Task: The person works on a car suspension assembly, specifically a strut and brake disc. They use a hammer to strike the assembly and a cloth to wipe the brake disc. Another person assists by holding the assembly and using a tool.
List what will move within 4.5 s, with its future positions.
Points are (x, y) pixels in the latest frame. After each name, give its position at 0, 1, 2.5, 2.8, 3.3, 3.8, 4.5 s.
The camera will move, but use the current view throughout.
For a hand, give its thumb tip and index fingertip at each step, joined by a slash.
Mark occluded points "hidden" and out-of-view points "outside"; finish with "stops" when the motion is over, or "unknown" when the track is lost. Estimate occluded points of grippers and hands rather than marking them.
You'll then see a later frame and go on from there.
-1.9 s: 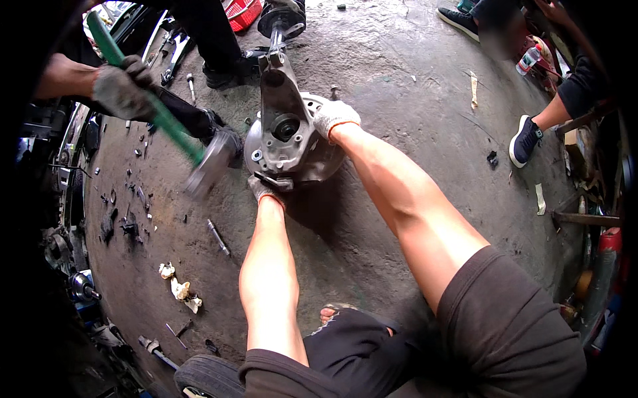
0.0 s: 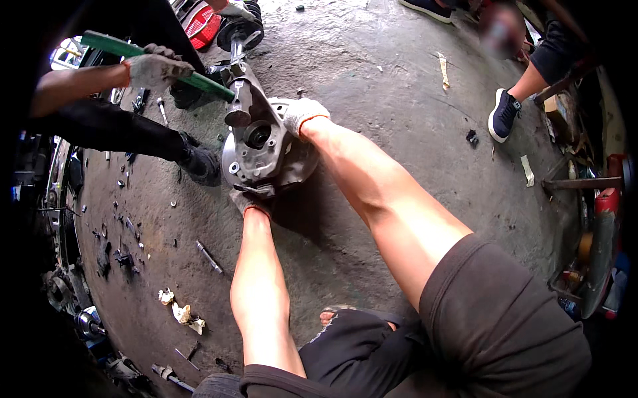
strut and steering knuckle assembly with brake disc: (256, 123) (258, 120) (248, 121) (257, 116) (233, 127) (259, 117) (254, 119)
left hand: (237, 169)/(244, 154) (232, 178)/(242, 163) (230, 185)/(244, 187) (250, 181)/(253, 178) (232, 183)/(246, 180) (232, 180)/(247, 160) (234, 171)/(240, 155)
right hand: (283, 112)/(287, 113) (290, 107)/(297, 110) (275, 109)/(287, 111) (285, 108)/(293, 110) (282, 108)/(290, 110) (291, 106)/(299, 107) (289, 105)/(300, 108)

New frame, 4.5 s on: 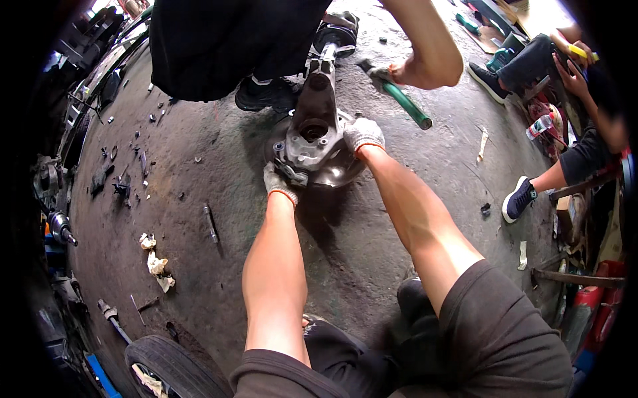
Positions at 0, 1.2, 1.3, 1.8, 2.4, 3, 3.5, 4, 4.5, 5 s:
strut and steering knuckle assembly with brake disc: (315, 119) (325, 120) (329, 118) (324, 118) (336, 118) (327, 121) (334, 118) (316, 118) (334, 118) (323, 116)
left hand: (276, 156)/(288, 145) (276, 159)/(290, 179) (277, 158)/(291, 177) (283, 158)/(295, 176) (283, 162)/(299, 170) (286, 162)/(299, 175) (310, 161)/(306, 167) (295, 160)/(302, 174) (292, 161)/(308, 172) (294, 159)/(305, 165)
right hand: (351, 122)/(357, 129) (364, 121)/(371, 128) (365, 121)/(374, 127) (366, 122)/(372, 128) (363, 120)/(368, 128) (362, 126)/(369, 133) (370, 121)/(379, 127) (358, 118)/(368, 126) (365, 119)/(372, 127) (356, 118)/(364, 124)

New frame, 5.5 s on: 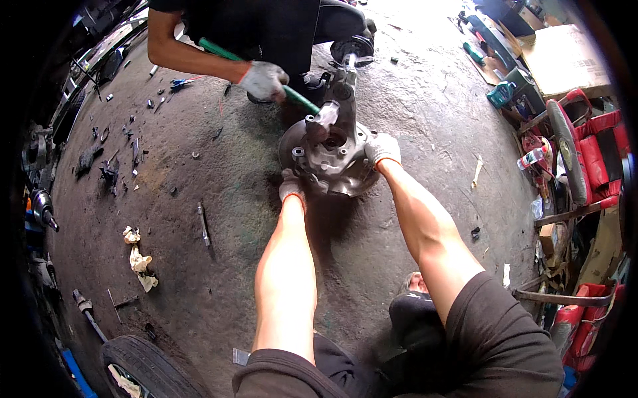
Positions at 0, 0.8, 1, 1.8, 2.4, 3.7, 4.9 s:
strut and steering knuckle assembly with brake disc: (337, 129) (337, 127) (335, 126) (330, 125) (336, 123) (320, 121) (333, 126)
left hand: (306, 177)/(297, 175) (307, 182)/(299, 170) (305, 182)/(299, 168) (309, 186)/(304, 174) (316, 194)/(310, 172) (295, 168)/(312, 157) (316, 182)/(306, 174)

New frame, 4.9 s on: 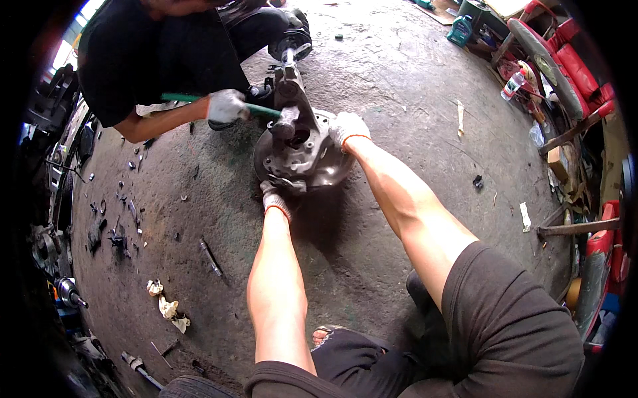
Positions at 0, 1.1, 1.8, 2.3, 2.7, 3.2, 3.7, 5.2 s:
left hand: (300, 185)/(290, 179) (300, 181)/(287, 171) (303, 184)/(292, 172) (300, 183)/(288, 171) (292, 173)/(285, 165) (295, 173)/(275, 164) (292, 175)/(278, 164) (302, 174)/(290, 162)

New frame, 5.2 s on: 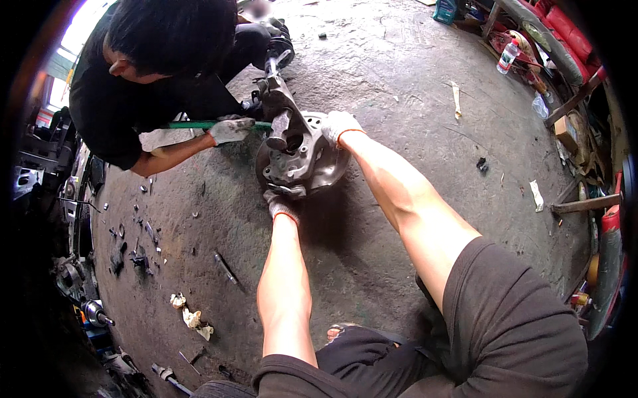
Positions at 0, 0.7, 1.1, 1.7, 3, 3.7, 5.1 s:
strut and steering knuckle assembly with brake disc: (290, 130) (290, 132) (286, 132) (287, 132) (286, 132) (270, 135) (287, 133)
left hand: (296, 181)/(284, 171) (295, 180)/(280, 171) (297, 188)/(284, 177) (291, 179)/(285, 167) (299, 190)/(289, 185) (296, 193)/(287, 185) (297, 195)/(289, 186)

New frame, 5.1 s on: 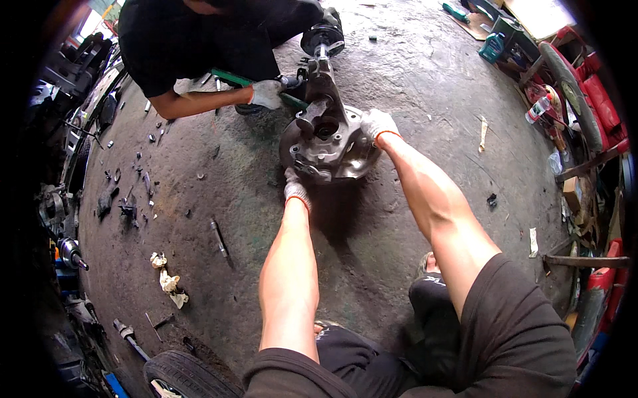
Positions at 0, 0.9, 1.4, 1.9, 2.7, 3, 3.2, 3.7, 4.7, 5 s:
strut and steering knuckle assembly with brake disc: (325, 119) (331, 112) (330, 111) (342, 106) (332, 110) (331, 111) (326, 113) (327, 113) (324, 116) (305, 121)
left hand: (316, 183)/(310, 171) (303, 159)/(304, 174) (294, 162)/(304, 183) (294, 181)/(297, 192) (298, 192)/(299, 195) (262, 217)/(268, 220) (242, 230)/(249, 234) (285, 178)/(285, 184) (281, 179)/(282, 185) (262, 188)/(262, 195)
right hand: (363, 113)/(367, 119) (373, 107)/(377, 112) (372, 106)/(378, 111) (376, 104)/(382, 109) (376, 118)/(377, 119) (370, 115)/(374, 119) (363, 116)/(368, 122) (364, 118)/(366, 119) (358, 116)/(365, 120) (340, 117)/(345, 122)

